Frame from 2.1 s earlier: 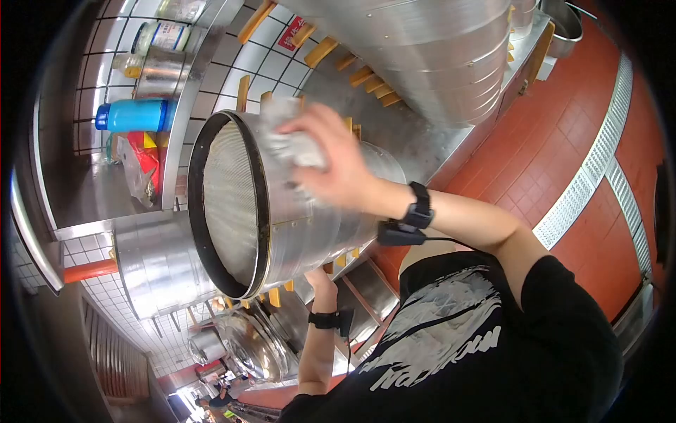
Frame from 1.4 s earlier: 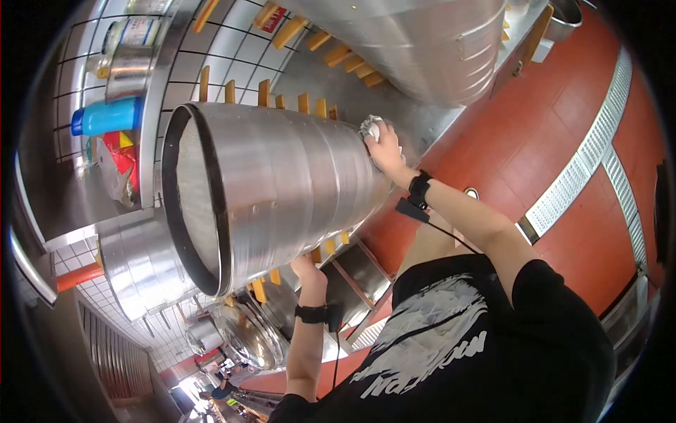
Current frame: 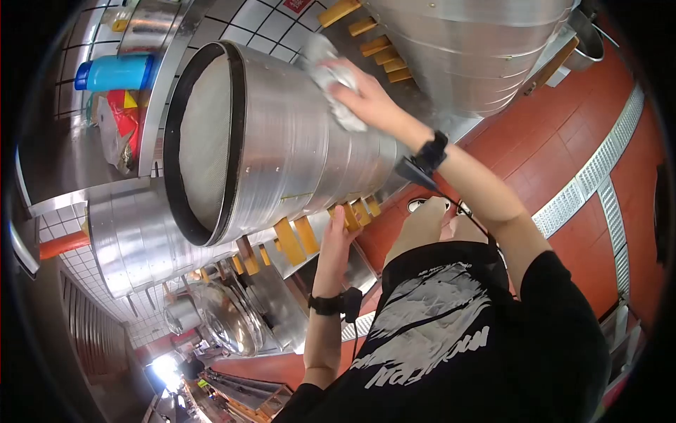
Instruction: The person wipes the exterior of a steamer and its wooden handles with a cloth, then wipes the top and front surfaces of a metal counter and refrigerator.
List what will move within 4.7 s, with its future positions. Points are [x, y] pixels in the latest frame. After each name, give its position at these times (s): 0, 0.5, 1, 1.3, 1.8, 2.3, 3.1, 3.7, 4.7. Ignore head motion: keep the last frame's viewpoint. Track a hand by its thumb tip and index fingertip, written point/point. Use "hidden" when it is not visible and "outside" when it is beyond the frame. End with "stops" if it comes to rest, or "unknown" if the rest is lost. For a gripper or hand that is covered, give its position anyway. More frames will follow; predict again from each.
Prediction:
white cleaning cloth: [333, 82] [388, 146] [318, 119] [395, 154] [282, 172] [362, 204] [354, 111] [381, 193] [384, 170]
left hand: [335, 209]/[352, 205] [337, 208]/[350, 207] [332, 208]/[348, 205] [336, 206]/[347, 202] [284, 253]/[296, 237] [311, 238]/[322, 245] [305, 235]/[323, 240] [301, 235]/[324, 242] [305, 241]/[321, 238]
right hand: [321, 85]/[313, 62] [381, 150]/[388, 133] [313, 153]/[305, 122] [385, 188]/[392, 155] [283, 186]/[266, 143] [357, 215]/[342, 215] [363, 145]/[361, 117] [387, 204]/[376, 198] [386, 186]/[371, 169]

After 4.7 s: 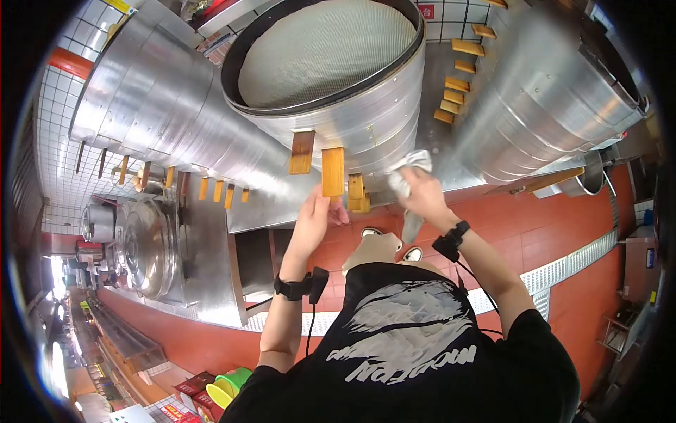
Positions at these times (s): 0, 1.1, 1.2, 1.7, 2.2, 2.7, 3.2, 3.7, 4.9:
white cleaning cloth: [410, 174] [398, 223] [414, 223] [460, 196] [462, 199] [466, 179] [417, 94] [428, 150] [412, 122]
steel steamer stack with white liner: [338, 106] [360, 99] [368, 97] [397, 95] [387, 90] [360, 96] [322, 104] [326, 102] [327, 121]
left hand: [327, 189]/[337, 196] [393, 207]/[390, 199] [412, 214]/[400, 202] [364, 224]/[361, 230] [279, 43]/[294, 41] [289, 87]/[297, 88] [249, 159]/[251, 156] [226, 165]/[230, 154] [174, 201]/[186, 191]
right hand: [403, 188]/[401, 167] [379, 217]/[385, 194] [402, 214]/[397, 184] [462, 166]/[470, 150] [465, 171]/[473, 158] [464, 168]/[471, 151] [406, 80]/[427, 77] [421, 152]/[436, 141] [413, 126]/[421, 117]

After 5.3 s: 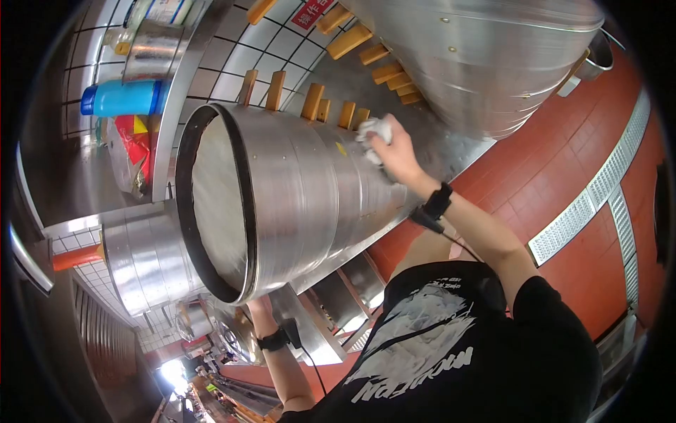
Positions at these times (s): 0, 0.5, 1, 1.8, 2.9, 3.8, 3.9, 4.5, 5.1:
white cleaning cloth: [373, 136] [282, 163] [402, 152] [408, 176] [342, 249] [380, 257] [352, 278] [315, 270] [325, 256]
left hand: [245, 275]/[244, 259] [238, 268]/[237, 257] [236, 272]/[236, 260] [238, 268]/[248, 258] [239, 264]/[262, 266] [240, 268]/[256, 261] [242, 267]/[256, 258] [242, 269]/[257, 261] [241, 272]/[257, 264]
right hand: [368, 138]/[376, 126] [305, 206]/[286, 194] [397, 158]/[396, 146] [403, 189]/[407, 175] [336, 253]/[358, 232] [375, 255]/[389, 239] [346, 276]/[361, 264] [316, 279]/[292, 273] [340, 267]/[332, 263]

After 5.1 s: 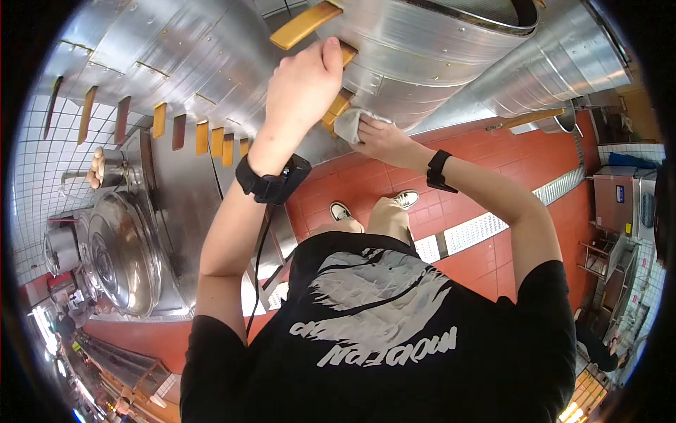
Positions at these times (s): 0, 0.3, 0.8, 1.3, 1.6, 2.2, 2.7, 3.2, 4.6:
white cleaning cloth: [353, 126] [366, 128] [359, 119] [357, 99] [368, 96] [388, 138] [461, 112] [464, 71] [408, 77]
steel steamer stack with white liner: [423, 58] [423, 58] [423, 58] [423, 58] [423, 58] [423, 58] [419, 1] outside outside
left hand: [332, 41]/[330, 59] [334, 44]/[330, 56] [332, 42]/[328, 59] [331, 46]/[329, 57] [330, 43]/[326, 53] [329, 41]/[327, 54] [319, 99]/[320, 96] [338, 61]/[337, 63] [244, 165]/[245, 160]
right hand: [367, 144]/[358, 137] [363, 148]/[357, 139] [382, 146]/[363, 136] [362, 121]/[341, 109] [380, 121]/[355, 107] [398, 148]/[380, 137] [465, 104]/[461, 85] [469, 68]/[467, 44] [409, 64]/[390, 50]

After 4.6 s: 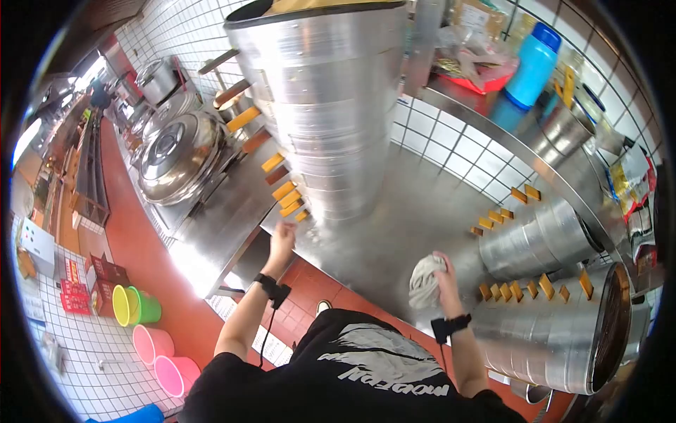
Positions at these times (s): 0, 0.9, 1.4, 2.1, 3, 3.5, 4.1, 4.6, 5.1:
white cleaning cloth: [426, 281] [401, 147] [387, 176] [376, 190] [433, 293] [475, 315] [593, 335] [538, 322] [545, 397]
tall steel steamer stack with yellow liner: [327, 111] [325, 100] [308, 105] [296, 114] [378, 185] [440, 205] [464, 245] stops
left hand: [290, 229]/[293, 226] [275, 160]/[271, 156] [247, 171]/[248, 165] [226, 176]/[232, 165] [297, 204]/[296, 197] [343, 215]/[337, 197] [293, 163]/[317, 111] [333, 88]/[349, 85] [333, 90]/[358, 92]
right hand: [435, 274]/[435, 255] [378, 121]/[372, 108] [368, 146]/[364, 134] [359, 154]/[365, 143] [443, 271]/[456, 245] [487, 303]/[506, 282] [610, 328]/[636, 312] [529, 311]/[562, 316] [508, 372]/[546, 405]

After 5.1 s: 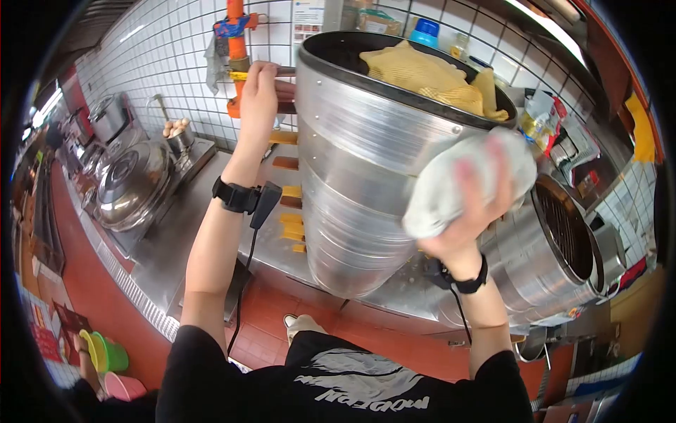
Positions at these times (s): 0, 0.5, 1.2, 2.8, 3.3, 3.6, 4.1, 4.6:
white cleaning cloth: [465, 182] [453, 204] [316, 100] [287, 231] [299, 154] [318, 189] [365, 274] [405, 265]
left hand: [269, 65]/[282, 69] [266, 65]/[280, 69] [263, 61]/[284, 69] [281, 181]/[289, 186] [284, 180]/[297, 186] [283, 180]/[296, 189] [268, 211]/[275, 205] [311, 245]/[301, 224]
right hand: [422, 190]/[451, 158] [443, 188]/[494, 158] [312, 113]/[273, 60] [282, 228]/[278, 196] [301, 175]/[284, 138] [322, 199]/[293, 158] [374, 272]/[345, 268] [389, 270]/[419, 249]

